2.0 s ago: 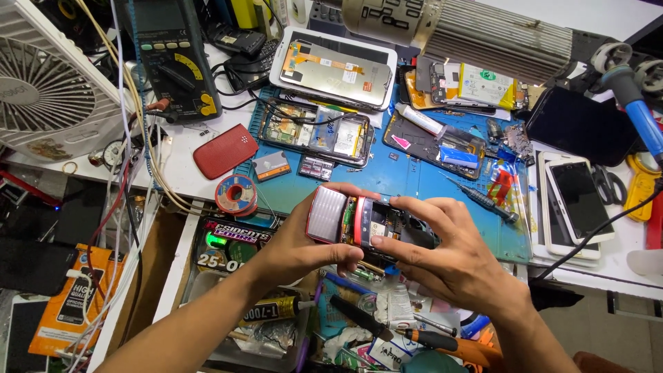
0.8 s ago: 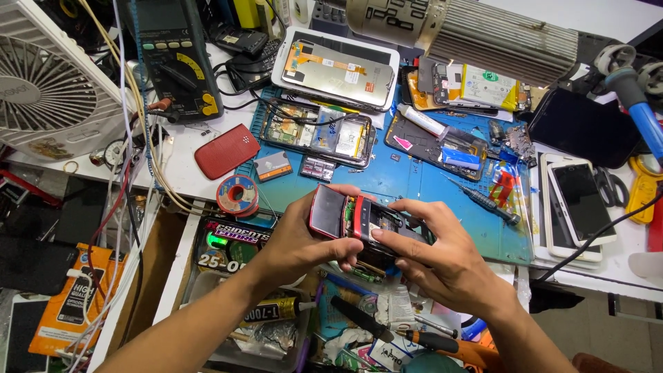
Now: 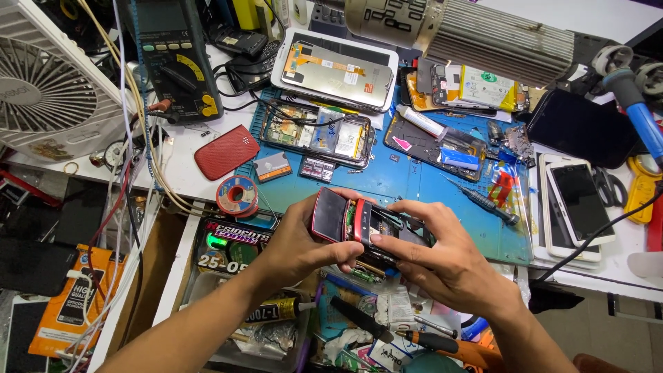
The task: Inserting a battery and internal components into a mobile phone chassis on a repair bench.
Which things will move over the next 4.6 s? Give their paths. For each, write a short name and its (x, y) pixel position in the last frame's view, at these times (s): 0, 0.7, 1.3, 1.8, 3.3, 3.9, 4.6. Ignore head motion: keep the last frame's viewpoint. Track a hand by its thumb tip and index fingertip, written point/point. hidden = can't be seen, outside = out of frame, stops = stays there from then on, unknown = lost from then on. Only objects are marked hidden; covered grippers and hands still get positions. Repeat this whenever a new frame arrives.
red slider phone body with exposed circuit board: (353, 225) (357, 223) (354, 213) (353, 203) (347, 195) stops
black phone housing frame: (398, 230) (407, 219) (444, 199) (438, 201) (387, 239) (400, 220) (400, 221)
small red phone end cap: (362, 222) (380, 198) (467, 241) (460, 243) (362, 219) (369, 201) (368, 203)
left hand: (361, 250)/(363, 206) (358, 240)/(361, 188) (350, 223)/(345, 180) (339, 215)/(321, 178) (363, 256)/(363, 193) (356, 228)/(359, 227) (356, 231)/(362, 234)
right hand: (402, 260)/(378, 241) (426, 239)/(402, 200) (488, 189)/(432, 188) (480, 192)/(425, 194) (387, 271)/(372, 242) (385, 248)/(382, 222) (387, 251)/(383, 224)

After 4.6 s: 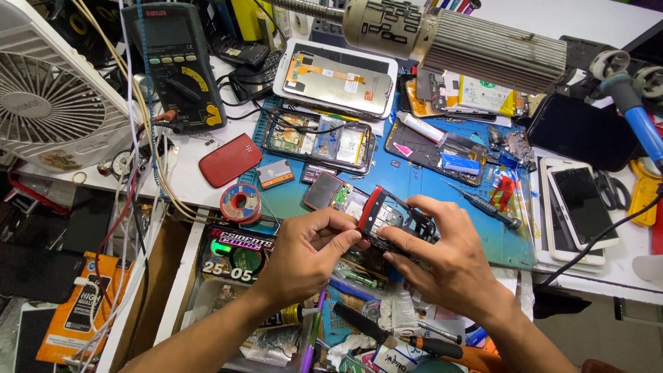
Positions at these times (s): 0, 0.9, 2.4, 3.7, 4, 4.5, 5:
black phone housing frame: (401, 226) (388, 228) (385, 241) (353, 251) (349, 271) (347, 276) (349, 277)
small red phone end cap: (369, 208) (356, 208) (368, 220) (355, 212) (370, 235) (371, 244) (371, 246)
left hand: (357, 236)/(364, 239) (352, 226)/(352, 221) (352, 236)/(353, 238) (356, 225)/(368, 214) (369, 249)/(376, 249) (370, 255)/(381, 259) (372, 257)/(376, 269)
right hand: (389, 255)/(385, 229) (392, 245)/(378, 236) (392, 263)/(384, 252) (370, 285)/(375, 241) (395, 252)/(379, 241) (386, 263)/(373, 248) (386, 265)/(378, 261)

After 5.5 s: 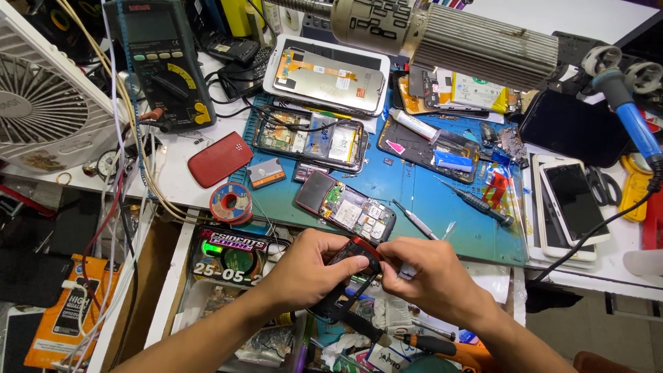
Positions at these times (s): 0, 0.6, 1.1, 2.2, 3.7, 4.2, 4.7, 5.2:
black phone housing frame: (345, 278) (347, 279) (351, 277) (362, 283) (426, 242) (437, 223) (355, 223) (343, 213)
small red phone end cap: (366, 248) (365, 249) (371, 239) (367, 244) (325, 182) (351, 276) hidden hidden
left hand: (368, 260)/(364, 276) (366, 260)/(352, 279) (363, 250)/(377, 243) (367, 260)/(367, 280) (297, 189)/(322, 193) (333, 270)/(316, 282) (318, 266)/(307, 277) (329, 256)/(318, 263)
right hand: (378, 268)/(377, 262) (376, 269)/(374, 265) (389, 254)/(380, 242) (375, 252)/(375, 240) (438, 216)/(416, 201) (452, 197)/(429, 182) (346, 259)/(342, 190) (338, 240)/(335, 171)

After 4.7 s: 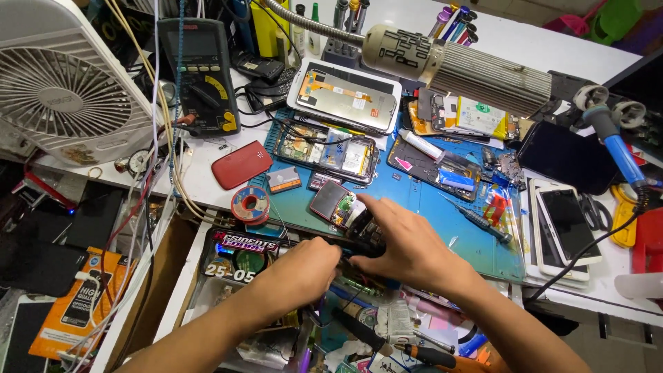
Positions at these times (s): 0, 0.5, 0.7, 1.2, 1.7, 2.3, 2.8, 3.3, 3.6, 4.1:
red slider phone body with exposed circuit board: (347, 210) (347, 210) (347, 210) (347, 210) (352, 206) (365, 224) (363, 224) (362, 216) (360, 216) (356, 212)
black phone housing frame: (366, 228) (354, 220) (356, 219) (355, 217) (366, 216) (381, 237) (377, 235) (380, 229) (378, 228) (368, 228)
left hand: (327, 268)/(317, 278) (339, 259)/(328, 266) (340, 260)/(328, 266) (340, 259)/(327, 263) (344, 250)/(343, 265) (370, 243)/(367, 199) (370, 239)/(368, 202) (356, 229)/(359, 179) (355, 238)/(359, 206) (358, 230)/(363, 205)
right hand: (355, 262)/(355, 197) (348, 244)/(349, 180) (347, 243)/(352, 182) (347, 242)/(353, 178) (363, 242)/(378, 179) (373, 268)/(380, 216) (375, 270)/(373, 222) (378, 274)/(402, 215) (374, 278)/(401, 213) (398, 242)/(386, 239)

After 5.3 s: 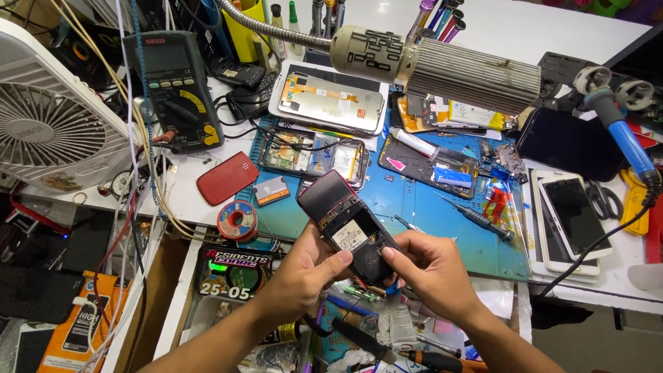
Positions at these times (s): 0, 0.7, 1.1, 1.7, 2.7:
red slider phone body with exposed circuit board: (348, 226) (347, 230) (348, 230) (356, 250) (377, 282)
black phone housing frame: (360, 241) (358, 241) (360, 244) (365, 268) (380, 302)
left hand: (351, 252)/(356, 218) (337, 226)/(356, 225) (336, 231)/(354, 226) (334, 240)/(362, 223) (359, 259)/(382, 257)
right hand: (385, 252)/(380, 262) (386, 244)/(382, 259) (388, 248)/(384, 263) (389, 281)/(399, 292) (395, 271)/(371, 276)

